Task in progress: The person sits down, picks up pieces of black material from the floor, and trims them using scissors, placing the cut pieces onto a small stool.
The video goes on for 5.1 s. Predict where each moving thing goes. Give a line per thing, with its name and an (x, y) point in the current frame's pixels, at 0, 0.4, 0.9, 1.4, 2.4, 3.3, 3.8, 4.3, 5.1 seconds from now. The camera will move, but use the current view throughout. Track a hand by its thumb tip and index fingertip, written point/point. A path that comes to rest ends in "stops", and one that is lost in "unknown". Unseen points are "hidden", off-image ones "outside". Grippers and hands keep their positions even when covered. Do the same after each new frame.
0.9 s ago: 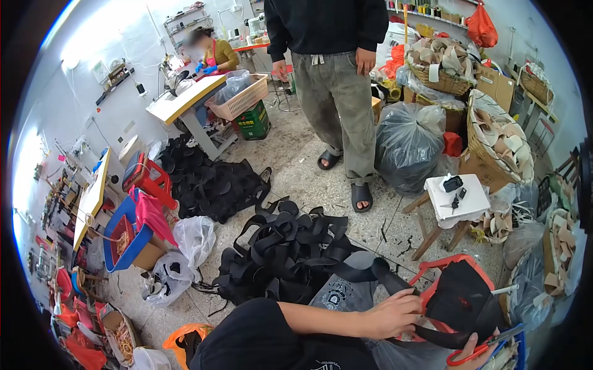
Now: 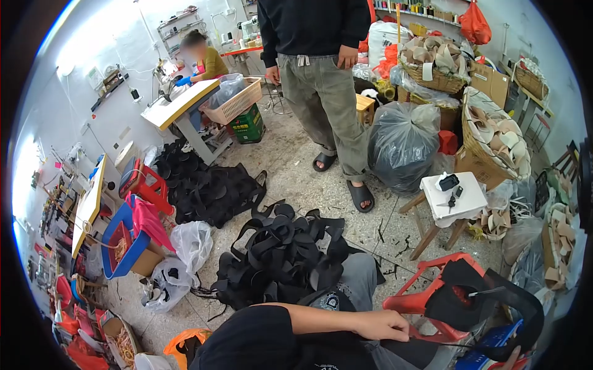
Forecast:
red-handled scissors: hidden hidden (532, 314) (494, 320) (443, 325) (471, 353) (493, 334) (545, 320) (530, 315)
black U-shaped fabric piece: (526, 310) (524, 306) (532, 292) (475, 313) (482, 309) (492, 303) (498, 299) stops
black U-shaped fabric piece: hidden hidden hidden hidden hidden (477, 307) (484, 313) (550, 293) (531, 294)
black U-shaped fabric piece: hidden hidden hidden hidden hidden (371, 274) (371, 274) (403, 318) (401, 312)
left hand: (406, 336)/(396, 340) (397, 327)/(380, 326) (434, 287)/(427, 290) (419, 286)/(412, 289) (422, 294)/(413, 296) (468, 307)/(463, 323) (421, 335)/(416, 335) (434, 311)/(433, 311) (445, 293)/(449, 300)
right hand: (524, 346)/(524, 347) (518, 337)/(532, 327) (530, 303)/(540, 298) (489, 316)/(498, 316) (437, 323)/(436, 318) (459, 339)/(477, 324) (473, 333)/(491, 319) (541, 308)/(553, 298) (527, 306)/(535, 300)

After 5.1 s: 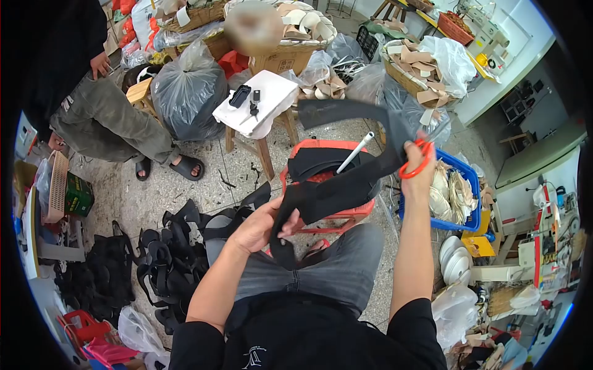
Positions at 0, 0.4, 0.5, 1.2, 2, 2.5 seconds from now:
red-handled scissors: (423, 150) (389, 177) (374, 196) (321, 230) (347, 216) (387, 190)
black U-shaped fabric piece: (397, 136) (365, 179) (359, 177) (359, 177) (359, 177) hidden
black U-shaped fabric piece: (281, 242) (282, 197) (284, 196) (285, 197) (314, 234) (347, 175)
left hand: (287, 205)/(302, 204) (279, 200)/(282, 209) (279, 199)/(281, 210) (277, 199)/(280, 209) (302, 245)/(296, 254) (303, 233)/(300, 238)
right hand: (410, 144)/(418, 132) (378, 178)/(388, 167) (364, 194)/(364, 187) (311, 235)/(315, 239) (319, 240)/(327, 212) (361, 201)/(369, 169)

